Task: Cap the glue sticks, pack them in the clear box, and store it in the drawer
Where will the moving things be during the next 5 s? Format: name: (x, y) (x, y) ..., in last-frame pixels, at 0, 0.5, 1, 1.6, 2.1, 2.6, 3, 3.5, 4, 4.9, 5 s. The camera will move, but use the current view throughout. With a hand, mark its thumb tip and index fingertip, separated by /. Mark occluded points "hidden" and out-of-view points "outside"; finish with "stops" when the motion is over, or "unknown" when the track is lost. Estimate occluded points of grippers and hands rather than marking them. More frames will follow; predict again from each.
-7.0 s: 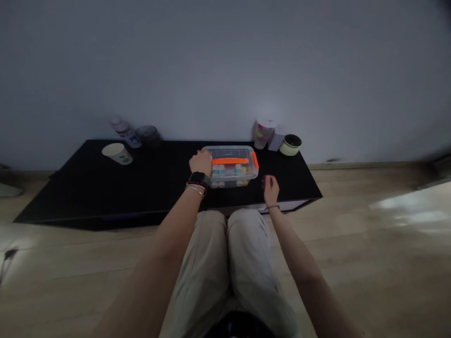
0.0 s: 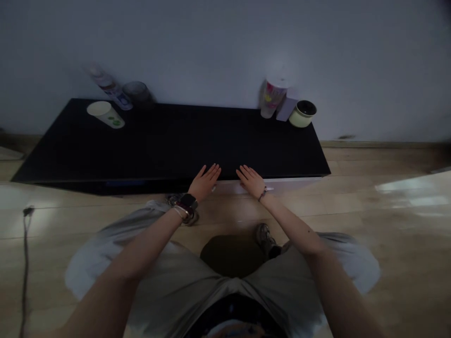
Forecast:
clear plastic box with orange latches: (239, 184) (239, 184) (239, 184) (239, 184) (239, 184) (239, 184) (239, 184) (239, 184) (239, 184) (239, 196) (239, 197)
clear lid with orange handle: (238, 181) (238, 181) (238, 181) (238, 181) (238, 181) (238, 181) (238, 181) (238, 181) (238, 181) (239, 193) (239, 195)
white drawer: (266, 185) (264, 182) (261, 180) (261, 180) (261, 180) (261, 180) (261, 180) (256, 184) (246, 192) stops
left hand: (216, 184)/(222, 170) (211, 179)/(221, 170) (211, 178)/(222, 170) (223, 172)/(227, 171) (185, 118)/(181, 104) (194, 125)/(195, 112) (217, 186)/(223, 184) (213, 185)/(216, 185) (207, 189)/(214, 188) (209, 185)/(214, 183) (209, 185)/(214, 182)
right hand: (242, 184)/(236, 172) (243, 179)/(236, 172) (244, 178)/(235, 173) (238, 189)/(235, 186) (261, 128)/(265, 109) (263, 130)/(261, 116) (243, 198)/(246, 201) unknown

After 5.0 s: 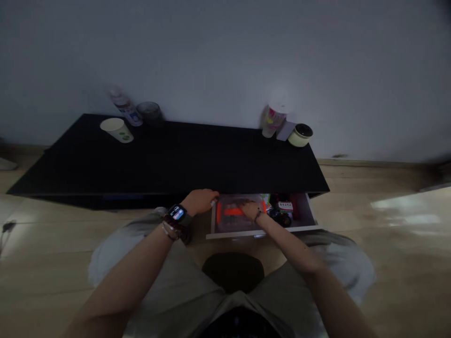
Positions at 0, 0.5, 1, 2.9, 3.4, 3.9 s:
clear plastic box with orange latches: (241, 213) (247, 217) (248, 207) (230, 156) stops
clear lid with orange handle: (241, 210) (247, 211) (247, 199) (231, 147) stops
white drawer: (262, 215) (262, 215) (262, 215) (262, 215) (259, 203) (258, 199)
left hand: (214, 200)/(218, 198) (210, 193)/(215, 190) (204, 182)/(212, 173) (192, 161)/(195, 151) (190, 160)/(193, 149) (193, 154)/(194, 148)
right hand: (242, 217)/(240, 209) (251, 218)/(248, 209) (251, 205)/(246, 198) unknown

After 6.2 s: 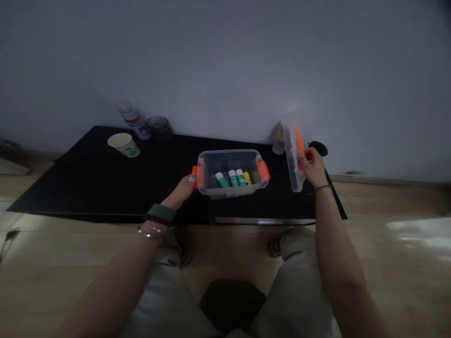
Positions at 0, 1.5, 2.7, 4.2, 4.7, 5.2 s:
clear lid with orange handle: (295, 152) (299, 183) stops
green glue stick: (241, 177) (228, 153) (229, 210) hidden hidden (266, 177)
yellow glue stick: (247, 178) (247, 178) (247, 178) (247, 178) (235, 169) hidden
white glue cap: (239, 172) (220, 148) hidden (270, 157) stops
right hand: (297, 152)/(299, 158) (228, 159)/(233, 159) unknown

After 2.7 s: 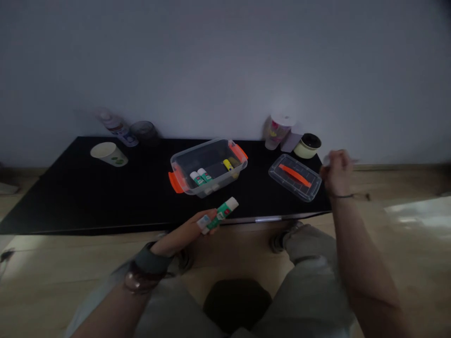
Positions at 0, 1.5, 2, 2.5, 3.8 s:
clear plastic box with orange latches: (209, 169) (203, 166) (205, 165) (207, 165) (197, 164)
green glue stick: (223, 212) hidden hidden (260, 175) (260, 175)
yellow glue stick: (230, 167) (230, 167) (229, 169) hidden (210, 246)
left hand: (224, 210)/(227, 223) (200, 191)/(205, 187) (201, 191)/(209, 187) (202, 194)/(212, 187) (221, 225)/(228, 248)

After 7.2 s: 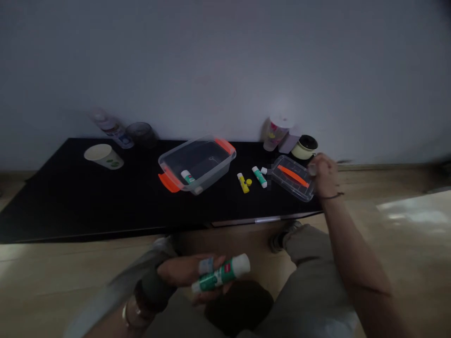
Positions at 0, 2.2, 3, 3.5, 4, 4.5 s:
green glue stick: (221, 273) (229, 178) stops
green glue stick: (190, 178) (186, 178) (211, 194) (228, 206) (228, 187) (255, 156)
white glue cap: (313, 169) (255, 185) stops
white glue cap: (185, 174) (178, 172) (246, 212) (242, 185) (238, 161) (238, 161)
left hand: (231, 243)/(229, 269) (205, 208)/(199, 194) unknown
right hand: (298, 163)/(296, 176) (166, 173)/(174, 167) (257, 187)/(257, 185) (245, 172)/(242, 165) (225, 195)/(230, 190) (258, 159)/(256, 154)

